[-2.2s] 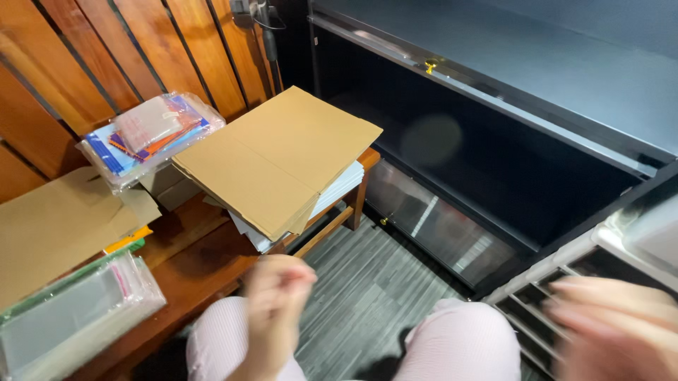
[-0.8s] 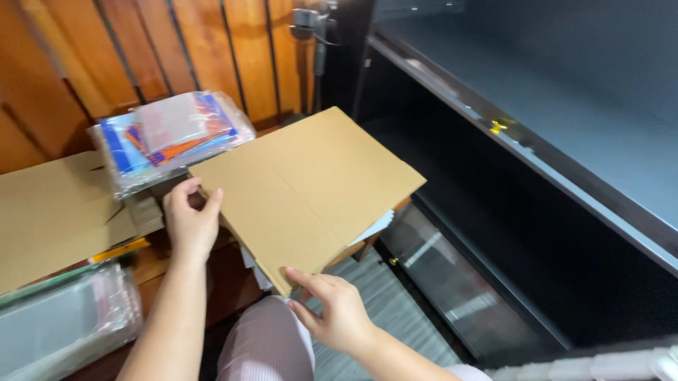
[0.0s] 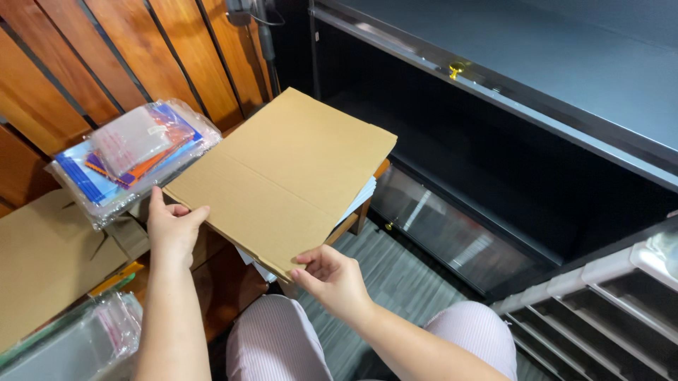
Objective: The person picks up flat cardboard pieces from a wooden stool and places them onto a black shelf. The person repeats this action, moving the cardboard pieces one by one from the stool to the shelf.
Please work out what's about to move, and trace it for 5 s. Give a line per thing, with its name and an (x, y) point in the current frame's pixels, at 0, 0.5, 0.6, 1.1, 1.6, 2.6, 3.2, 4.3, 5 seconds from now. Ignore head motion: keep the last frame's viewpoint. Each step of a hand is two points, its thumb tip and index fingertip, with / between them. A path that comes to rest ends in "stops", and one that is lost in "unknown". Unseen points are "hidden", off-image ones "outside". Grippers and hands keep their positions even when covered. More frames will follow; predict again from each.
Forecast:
flat brown cardboard sheet: (284, 176) (289, 176) (289, 177) (298, 171) (296, 172) (297, 171) (296, 154) (557, 50) (574, 52)
left hand: (203, 208)/(151, 188) (190, 211)/(163, 206) (190, 212)/(170, 213) (223, 236)/(204, 221) (227, 243)/(206, 221) (230, 247)/(206, 222) (230, 265)/(190, 221) (474, 89)/(418, 63) (521, 104)/(493, 62)
right hand: (293, 271)/(298, 263) (320, 264)/(328, 246) (333, 262)/(350, 227) (380, 235)/(387, 209) (379, 231)/(384, 210) (379, 229)/(381, 210) (398, 231)/(397, 205) (631, 139)/(640, 124) (648, 123)/(652, 116)

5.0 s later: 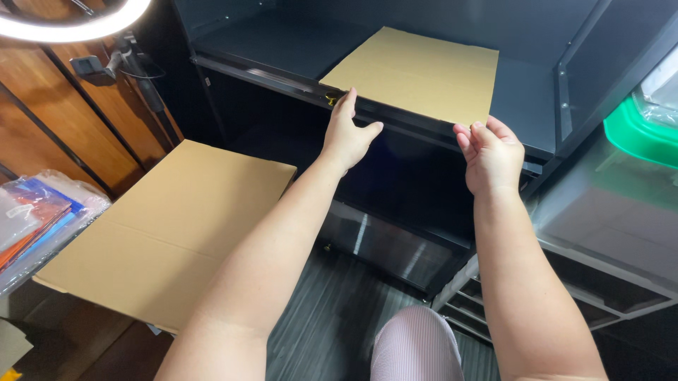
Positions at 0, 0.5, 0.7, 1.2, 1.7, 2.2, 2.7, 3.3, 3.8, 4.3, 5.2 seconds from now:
flat brown cardboard sheet: (420, 73) (422, 76) (422, 77) (410, 86) stops
left hand: (378, 124)/(351, 91) (388, 132)/(356, 99) (384, 134)/(356, 99) (328, 181)/(316, 145) (51, 285)/(24, 275) (81, 278)/(22, 281) (86, 282)/(26, 284) (84, 282)/(29, 281) (87, 283)/(27, 283) (86, 282)/(28, 280) (60, 281)/(29, 279)
right hand: (479, 124)/(482, 117) (473, 127)/(485, 120) (470, 128)/(482, 120) (420, 170)/(423, 161) (261, 273)/(257, 268) (208, 308)/(201, 290) (206, 304)/(208, 296) (186, 335)/(203, 299) (186, 342)/(204, 299) (177, 362)/(196, 301) (217, 308)/(234, 289)

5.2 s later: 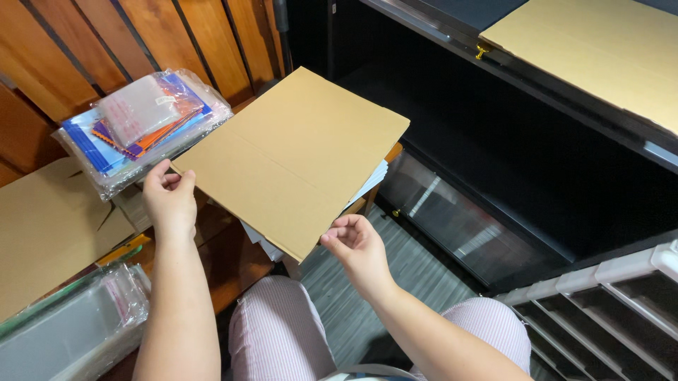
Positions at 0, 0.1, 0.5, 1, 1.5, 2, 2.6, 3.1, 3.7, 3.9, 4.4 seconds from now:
flat brown cardboard sheet: (291, 158) (291, 157) (291, 157) (302, 139) (316, 135) (315, 133) (314, 137) (314, 137) (317, 134) (320, 135) (333, 113)
left hand: (190, 173)/(167, 164) (188, 171)/(167, 163) (188, 173)/(168, 169) (202, 186)/(190, 189) (246, 199)/(223, 182) (242, 195)/(232, 180) (248, 194)/(232, 179) (246, 194)/(230, 177) (255, 192)/(224, 174) (265, 196)/(228, 177) (263, 205)/(219, 170)
right hand: (321, 237)/(336, 224) (323, 234)/(336, 223) (336, 228)/(345, 216) (360, 211)/(374, 185) (394, 190)/(403, 173) (394, 191)/(403, 174) (393, 193)/(400, 174) (392, 191)/(396, 182) (395, 189)/(395, 177) (398, 191)/(401, 176) (430, 181)/(435, 158)

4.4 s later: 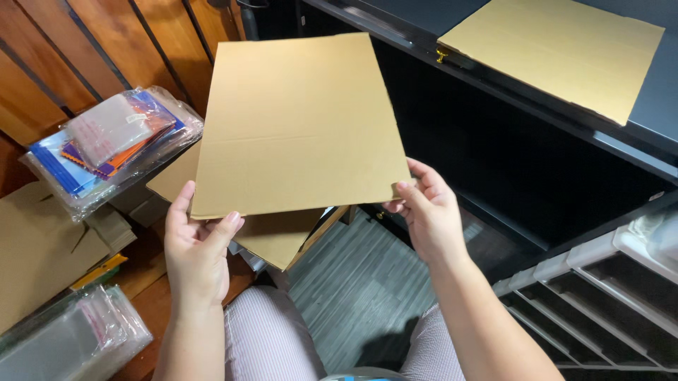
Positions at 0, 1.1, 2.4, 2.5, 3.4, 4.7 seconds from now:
flat brown cardboard sheet: (299, 122) (532, 49) (581, 43) (584, 41) (596, 40) (533, 49)
flat brown cardboard sheet: (273, 233) (273, 233) (273, 233) (273, 233) (273, 233) (272, 170)
left hand: (237, 215)/(190, 184) (417, 90)/(385, 67) (479, 95)/(457, 49) (482, 98)/(461, 50) (475, 107)/(447, 45) (179, 190)/(147, 178)
right hand: (399, 182)/(402, 160) (596, 146)/(627, 125) (601, 122)/(612, 112) (605, 120)/(615, 110) (634, 121)/(652, 107) (305, 226)/(309, 217)

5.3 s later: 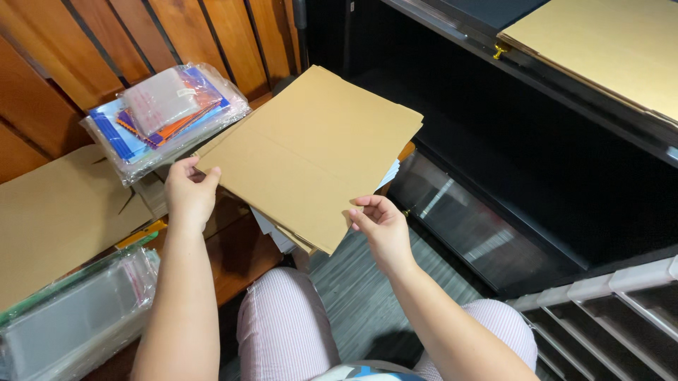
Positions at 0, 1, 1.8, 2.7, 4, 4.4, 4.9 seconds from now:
flat brown cardboard sheet: (311, 153) (324, 146) stops
left hand: (216, 171)/(195, 163) (245, 200)/(239, 184) (258, 195)/(238, 173) stops
right hand: (347, 210)/(356, 201) (395, 193)/(407, 173) (390, 201)/(397, 174) stops

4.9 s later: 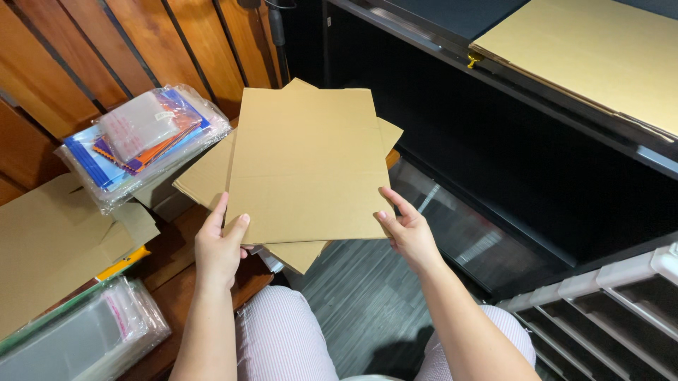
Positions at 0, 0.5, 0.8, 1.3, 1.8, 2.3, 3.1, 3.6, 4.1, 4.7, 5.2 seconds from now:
flat brown cardboard sheet: (308, 162) (308, 162) (307, 162) (307, 157) (321, 146) (423, 87) (609, 58) (620, 51) (619, 43) (626, 41) (630, 43)
left hand: (244, 217)/(223, 194) (241, 224)/(220, 204) (241, 223)/(219, 203) (243, 218)/(220, 198) (250, 238)/(212, 196) (328, 185)/(288, 127) (486, 91)/(466, 57) (496, 75)/(473, 52) (509, 63)/(487, 44) (518, 65)/(499, 48) (515, 58)/(494, 38)
right hand: (379, 214)/(385, 189) (386, 213)/(395, 194) (383, 215)/(390, 196) (381, 212)/(387, 193) (425, 201)/(424, 173) (558, 172)/(554, 138) (676, 153)/outside (648, 144)/(673, 131) (647, 132)/(670, 118) (658, 129)/(673, 115) (663, 131)/(675, 116)

